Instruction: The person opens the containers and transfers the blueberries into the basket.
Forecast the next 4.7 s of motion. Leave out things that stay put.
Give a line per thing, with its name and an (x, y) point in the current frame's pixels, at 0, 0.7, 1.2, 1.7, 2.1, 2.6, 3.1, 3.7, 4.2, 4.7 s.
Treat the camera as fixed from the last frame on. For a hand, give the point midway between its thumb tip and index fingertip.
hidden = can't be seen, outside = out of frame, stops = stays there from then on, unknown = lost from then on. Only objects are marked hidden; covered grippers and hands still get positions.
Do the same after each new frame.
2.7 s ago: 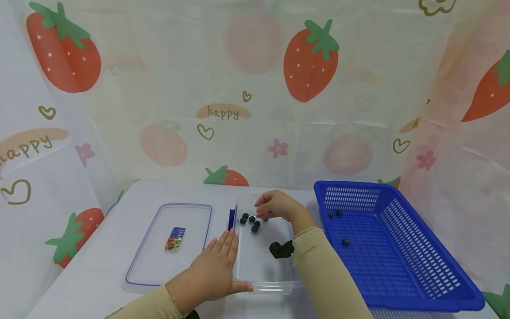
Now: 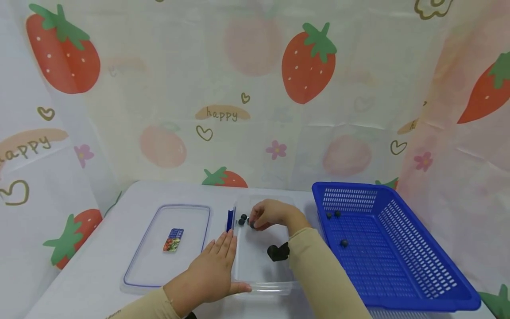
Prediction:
dark blueberry: (252, 224) (274, 196) (317, 192) (356, 200) (367, 213) (370, 225) (354, 238) stops
right hand: (250, 221) (270, 196) (309, 191) (345, 198) (356, 211) (359, 222) (366, 226) (363, 217) (354, 199) (317, 188)

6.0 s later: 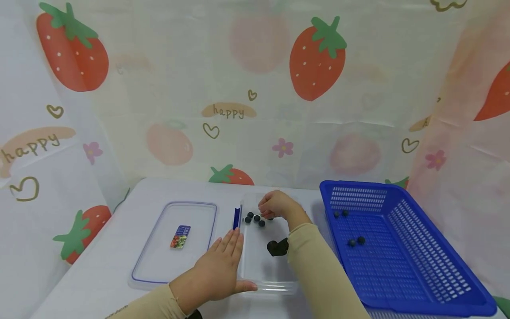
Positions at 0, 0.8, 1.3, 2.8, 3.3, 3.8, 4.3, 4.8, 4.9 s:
dark blueberry: (261, 223) (258, 225) (258, 229) (257, 220) (276, 200) (311, 189) (345, 207) (348, 236) (349, 239)
right hand: (256, 205) (257, 218) (256, 223) (256, 216) (273, 197) (305, 187) (336, 205) (341, 231) (342, 234)

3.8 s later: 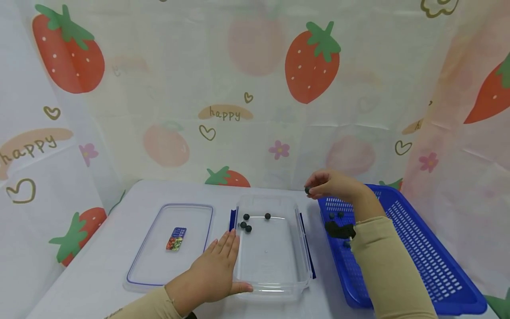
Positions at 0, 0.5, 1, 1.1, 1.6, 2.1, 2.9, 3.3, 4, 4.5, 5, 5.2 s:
dark blueberry: (307, 191) (340, 208) (343, 236) (343, 240) (345, 247) hidden hidden hidden hidden hidden hidden hidden
right hand: (300, 189) (331, 206) (336, 232) (337, 235) (338, 243) (339, 234) (322, 202) (296, 195) (254, 198) (245, 202) (248, 215) (247, 218)

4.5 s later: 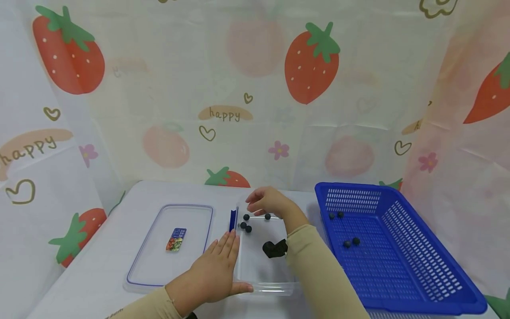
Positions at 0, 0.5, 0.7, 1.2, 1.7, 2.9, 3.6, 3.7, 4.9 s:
dark blueberry: (248, 229) (248, 229) (248, 229) (248, 230) (249, 228) (251, 212) (257, 220) stops
right hand: (245, 203) (248, 216) (247, 219) (247, 223) (246, 225) (251, 210) (276, 195) (278, 197) (257, 205)

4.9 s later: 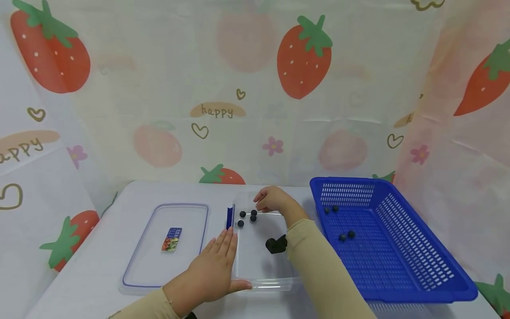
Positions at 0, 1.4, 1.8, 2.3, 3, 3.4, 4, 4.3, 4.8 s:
dark blueberry: (253, 218) (251, 226) (251, 228) (243, 220) (260, 194) (290, 187) (338, 190) (361, 199) (378, 220)
right hand: (253, 202) (250, 222) (250, 225) (243, 218) (256, 193) (284, 187) (329, 189) (350, 198) (366, 217)

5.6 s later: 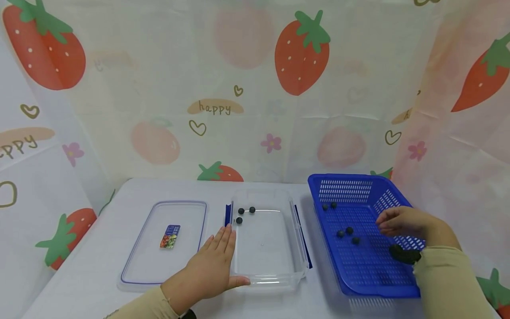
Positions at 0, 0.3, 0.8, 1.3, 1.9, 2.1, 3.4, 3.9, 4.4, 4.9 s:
dark blueberry: (239, 220) (239, 220) (239, 220) (239, 220) (239, 220) (239, 220) (239, 220) (237, 219) (238, 215) (249, 192)
right hand: (368, 221) (368, 218) (360, 203) (320, 188) (264, 190) (255, 192) (238, 217) (237, 215) (236, 211) (246, 192)

